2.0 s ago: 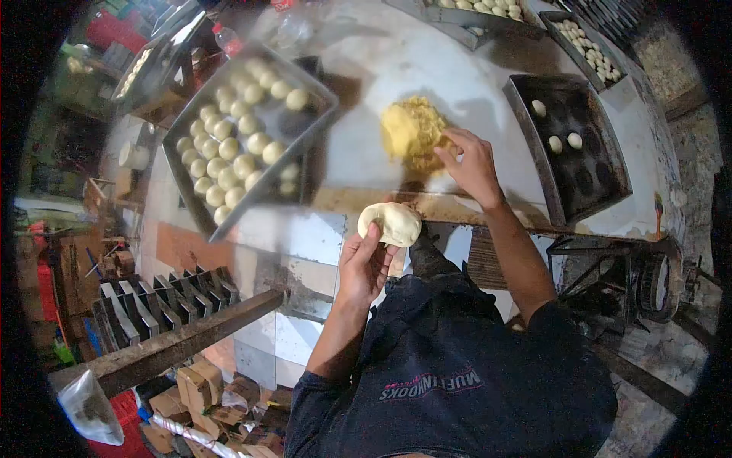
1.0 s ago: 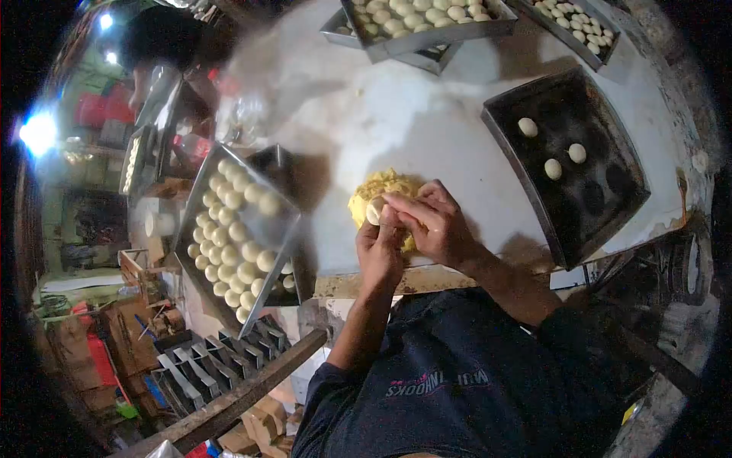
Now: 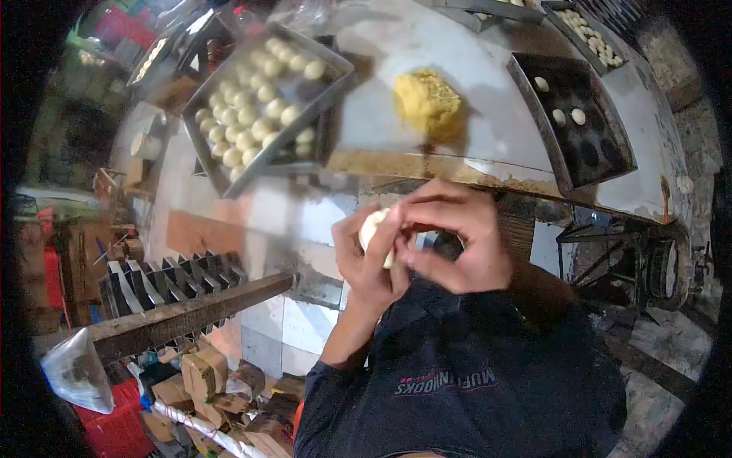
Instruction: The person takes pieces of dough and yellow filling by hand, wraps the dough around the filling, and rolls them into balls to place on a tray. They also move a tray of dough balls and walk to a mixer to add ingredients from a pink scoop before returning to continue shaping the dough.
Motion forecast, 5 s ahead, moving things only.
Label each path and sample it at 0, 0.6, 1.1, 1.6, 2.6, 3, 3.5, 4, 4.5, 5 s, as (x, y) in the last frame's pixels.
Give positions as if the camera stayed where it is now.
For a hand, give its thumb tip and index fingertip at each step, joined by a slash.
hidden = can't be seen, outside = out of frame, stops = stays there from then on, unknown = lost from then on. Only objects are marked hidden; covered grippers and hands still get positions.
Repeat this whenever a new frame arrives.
pale dough ball: (376, 234) (580, 131) (565, 166) (568, 161) (572, 154) stops
pale dough ball: hidden hidden hidden hidden (451, 61) (523, 88) (410, 164) (419, 124) (461, 71) (460, 45)
left hand: (411, 237)/(391, 203) (618, 138)/(583, 95) (564, 183)/(554, 164) (548, 140)/(544, 129) (457, 75)/(441, 46) (524, 92)/(515, 78) (399, 163)/(412, 157) (405, 121)/(414, 112) (461, 77)/(463, 80) (463, 71)/(427, 51)
right hand: (407, 248)/(403, 216) (610, 149)/(616, 131) (615, 152)/(615, 139) (570, 174)/(565, 137) (498, 89)/(490, 88) (541, 95)/(533, 71) (420, 136)/(412, 133) (451, 111)/(455, 101) (479, 79)/(473, 56) (468, 57)/(470, 48)

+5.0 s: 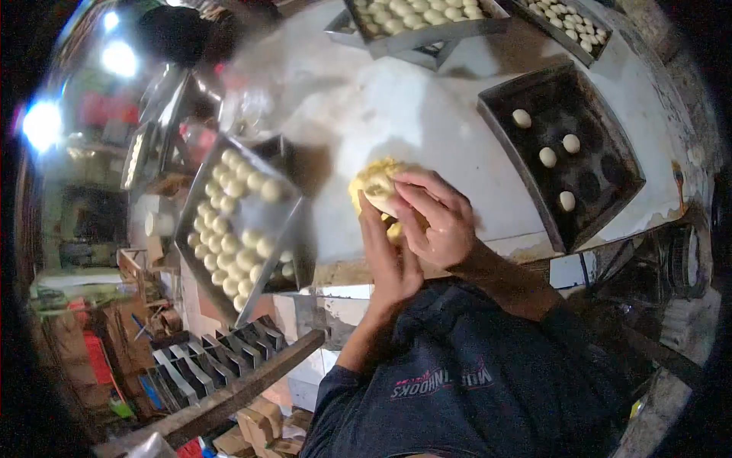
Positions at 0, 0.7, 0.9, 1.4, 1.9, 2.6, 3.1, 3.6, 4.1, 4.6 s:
pale dough ball: (383, 191) (313, 399) (332, 414) (491, 302) (545, 204) (546, 195) (566, 170) (543, 107) stops
pale dough ball: (250, 238) (250, 238) (250, 238) (250, 238) (250, 238) (250, 238) (250, 238) (250, 238) (250, 238) (336, 216)
left hand: (396, 220)/(354, 190) (336, 404)/(289, 386) (328, 423)/(332, 404) (546, 303)/(519, 281) (565, 195)/(552, 196) (554, 192)/(542, 189) (541, 212)/(531, 184) (472, 238)/(461, 220) (247, 246)/(245, 250) (344, 222)/(319, 205)
right hand: (397, 203)/(399, 183) (321, 408)/(310, 400) (324, 422)/(325, 398) (509, 298)/(507, 274) (606, 211)/(588, 180) (562, 203)/(547, 174) (576, 150)/(559, 157) (536, 114)/(537, 94) (503, 150)/(505, 136) (432, 188)/(417, 191)

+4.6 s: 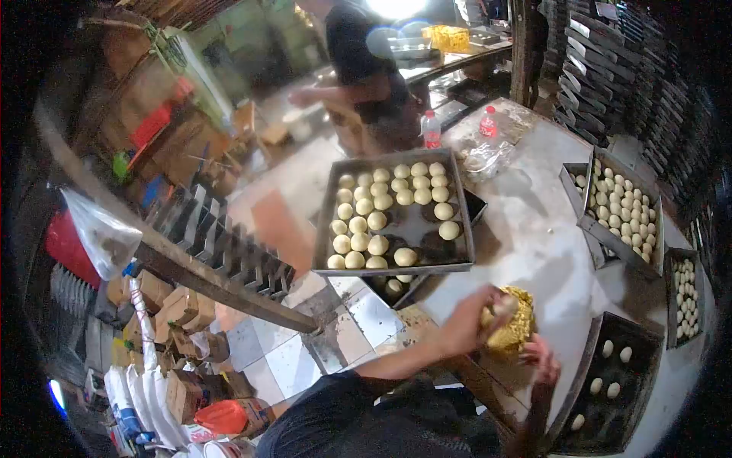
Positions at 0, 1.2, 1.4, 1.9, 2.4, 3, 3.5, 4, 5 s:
pale dough ball: (501, 307) (381, 382) (381, 356) (466, 316) (513, 296) (381, 327) (300, 385) (467, 430) (647, 357)
left hand: (505, 317)/(502, 292) (372, 379)/(390, 378) (364, 353)/(392, 344) (464, 309)/(472, 298) (514, 296)/(518, 290) (379, 347)/(362, 301) (316, 396)/(307, 380) (481, 446)/(475, 410) (589, 392)/(593, 377)
right hand: (547, 344)/(534, 336) (395, 365)/(387, 355) (435, 357)/(436, 353) (520, 323)/(522, 314) (526, 306)/(531, 287) (390, 339)/(399, 327) (300, 399)/(302, 388) (469, 447)/(486, 441) (647, 353)/(650, 348)

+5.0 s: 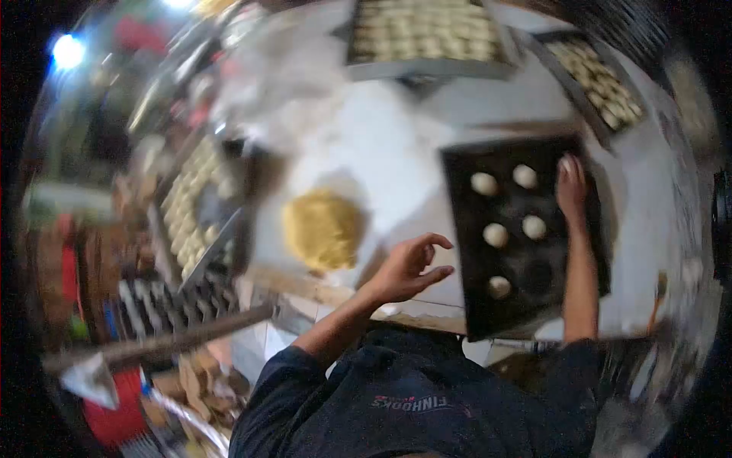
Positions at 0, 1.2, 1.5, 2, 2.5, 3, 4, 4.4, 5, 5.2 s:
pale dough ball: hidden (274, 265) (308, 278) (253, 340) (244, 327) (258, 251) (209, 298) (186, 380) (241, 392) (311, 375)
left hand: (450, 268)/(448, 245) (276, 274)/(256, 232) (315, 283)/(313, 248) (251, 348)/(256, 321) (223, 319)/(248, 310) (247, 250)/(261, 233) (217, 302)/(201, 280) (192, 387)/(187, 356) (226, 404)/(250, 383) (325, 391)/(300, 353)
right hand: (563, 162)/(565, 154) (318, 252)/(323, 234) (314, 306)/(310, 267) (240, 333)/(250, 311) (275, 283)/(277, 272) (304, 221)/(307, 209) (215, 303)/(218, 287) (190, 380)/(186, 374) (253, 396)/(249, 383) (333, 387)/(329, 376)

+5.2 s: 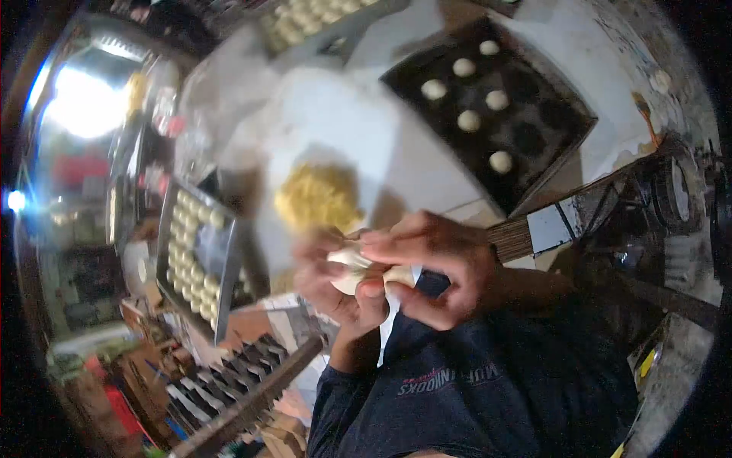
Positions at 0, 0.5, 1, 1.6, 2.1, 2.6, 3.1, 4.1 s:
pale dough ball: (355, 269) (471, 118) (522, 73) stops
pale dough ball: (216, 219) (216, 219) (216, 219) (216, 219) (232, 199) (323, 204) (270, 352) (267, 200)
left hand: (380, 281)/(332, 255) (503, 116)/(492, 116) (482, 136)/(472, 118) (207, 223)/(206, 226) (260, 210)/(221, 182) (336, 207)/(322, 183) (279, 348)/(283, 332) (277, 205)/(282, 198)
right hand: (388, 283)/(371, 248) (534, 103)/(522, 83) (519, 73)/(518, 64) (476, 96)/(477, 84) (340, 151)/(337, 158) (334, 209)/(316, 176) (259, 322)/(261, 313) (285, 184)/(274, 173)

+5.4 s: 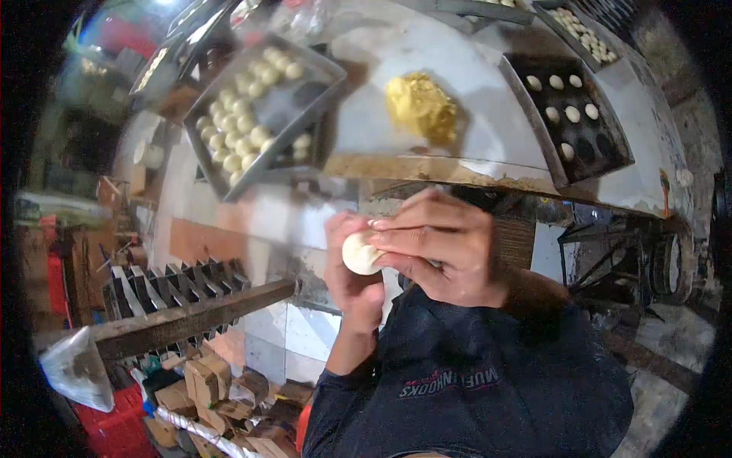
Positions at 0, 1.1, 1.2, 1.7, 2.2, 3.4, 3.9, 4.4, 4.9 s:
pale dough ball: (363, 252) (586, 156) (595, 140) (588, 145) stops
pale dough ball: (294, 71) (294, 71) (294, 71) (294, 71) (365, 34) (402, 191) (399, 113) (431, 61) (381, 79)
left hand: (374, 263)/(354, 222) (581, 171)/(579, 165) (583, 165)/(579, 153) (366, 51)/(363, 54) (375, 45)/(363, 34) (383, 181)/(401, 175) (388, 104)/(394, 97) (431, 58)/(424, 57) (393, 95)/(366, 69)
right hand: (389, 259)/(388, 225) (601, 143)/(596, 139) (595, 138)/(594, 135) (583, 119)/(587, 110) (515, 85)/(511, 83) (405, 153)/(401, 156) (447, 99)/(445, 94) (456, 65)/(452, 55) (407, 75)/(411, 60)

